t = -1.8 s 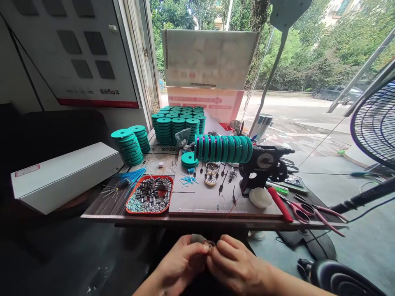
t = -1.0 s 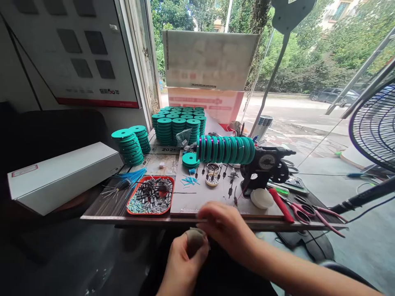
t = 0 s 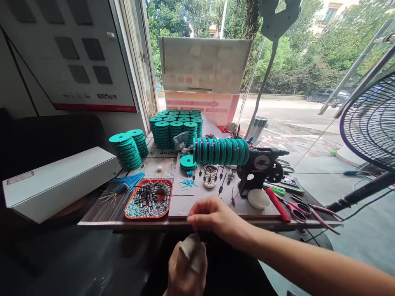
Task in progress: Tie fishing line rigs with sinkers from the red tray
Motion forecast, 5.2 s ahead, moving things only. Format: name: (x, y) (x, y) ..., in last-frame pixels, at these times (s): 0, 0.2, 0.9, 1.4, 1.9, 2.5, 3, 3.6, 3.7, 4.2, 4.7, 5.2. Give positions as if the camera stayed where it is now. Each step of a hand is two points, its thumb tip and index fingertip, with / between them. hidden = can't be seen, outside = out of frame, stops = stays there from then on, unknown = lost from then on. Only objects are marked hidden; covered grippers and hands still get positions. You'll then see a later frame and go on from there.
thin red fishing line rig: (196, 233) (189, 232) (208, 243) (189, 233) (208, 245) (193, 236) (206, 243) (209, 250) (209, 251) (184, 231) (207, 246) (209, 247)
left hand: (199, 255)/(203, 248) (202, 244)/(206, 244) (211, 245)/(207, 255) (197, 247)/(207, 246) (205, 247)/(198, 249) (201, 251)/(208, 247) (208, 245)/(199, 247) (213, 247)/(204, 256) (211, 252)/(209, 264) (204, 247)/(204, 247) (207, 249)/(199, 252) (212, 250)/(200, 253)
right hand: (185, 224)/(190, 228) (183, 223)/(187, 225) (211, 278)/(218, 284) (179, 221)/(187, 226) (213, 268)/(208, 265) (192, 239)/(196, 242) (214, 254)/(208, 254) (210, 291)/(221, 295) outside (178, 224)/(181, 227) (213, 267)/(209, 268) (214, 264)/(218, 270)

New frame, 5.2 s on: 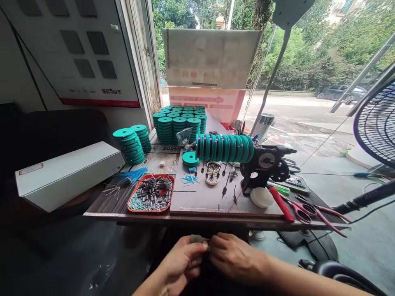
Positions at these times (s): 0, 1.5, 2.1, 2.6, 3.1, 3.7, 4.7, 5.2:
thin red fishing line rig: (209, 243) (222, 247) (217, 248) (214, 245) (216, 246) (213, 244) stops
left hand: (211, 246)/(199, 247) (216, 258)/(217, 254) (214, 255)/(214, 254) (212, 251)/(212, 252) (212, 253)/(212, 249) (214, 256)/(212, 251) (210, 251)/(211, 250) (211, 250)/(212, 249)

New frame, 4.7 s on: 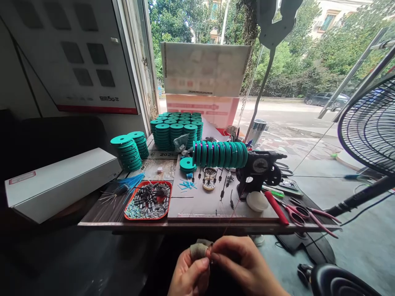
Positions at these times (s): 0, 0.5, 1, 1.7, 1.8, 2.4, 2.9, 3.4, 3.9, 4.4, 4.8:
thin red fishing line rig: (210, 251) (212, 250) (210, 249) (211, 250) (213, 250) (219, 245) (215, 245) (190, 221) (193, 238) (202, 238) (210, 237)
left hand: (209, 257)/(210, 256) (210, 256)/(211, 255) (212, 255)/(211, 248) (213, 255)/(210, 248) (213, 255)/(211, 250) (218, 246)/(216, 258) (221, 246)/(212, 254) (191, 226)/(180, 232) (196, 238)/(188, 240) (212, 248)/(208, 253) (202, 238)/(203, 239)
right hand: (209, 255)/(208, 261) (215, 254)/(211, 256) (211, 262)/(205, 266) (212, 271)/(207, 270) (214, 264)/(212, 271) (231, 239)/(225, 250) (222, 251)/(218, 259) (228, 245)/(226, 255) (189, 212)/(191, 216) unknown

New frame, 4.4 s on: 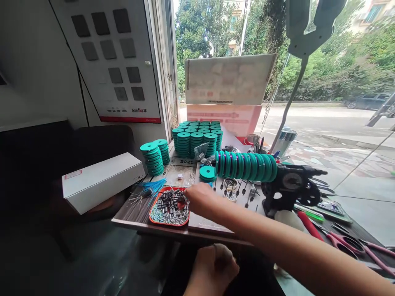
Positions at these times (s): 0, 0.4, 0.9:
thin red fishing line rig: (228, 248) (237, 249) (237, 251)
left hand: (238, 261)/(233, 265) (229, 248)/(229, 250) (233, 248)/(232, 248)

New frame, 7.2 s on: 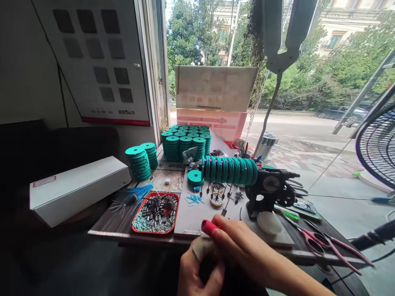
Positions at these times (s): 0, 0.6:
right hand: (209, 225)/(215, 244) (207, 220)/(215, 234)

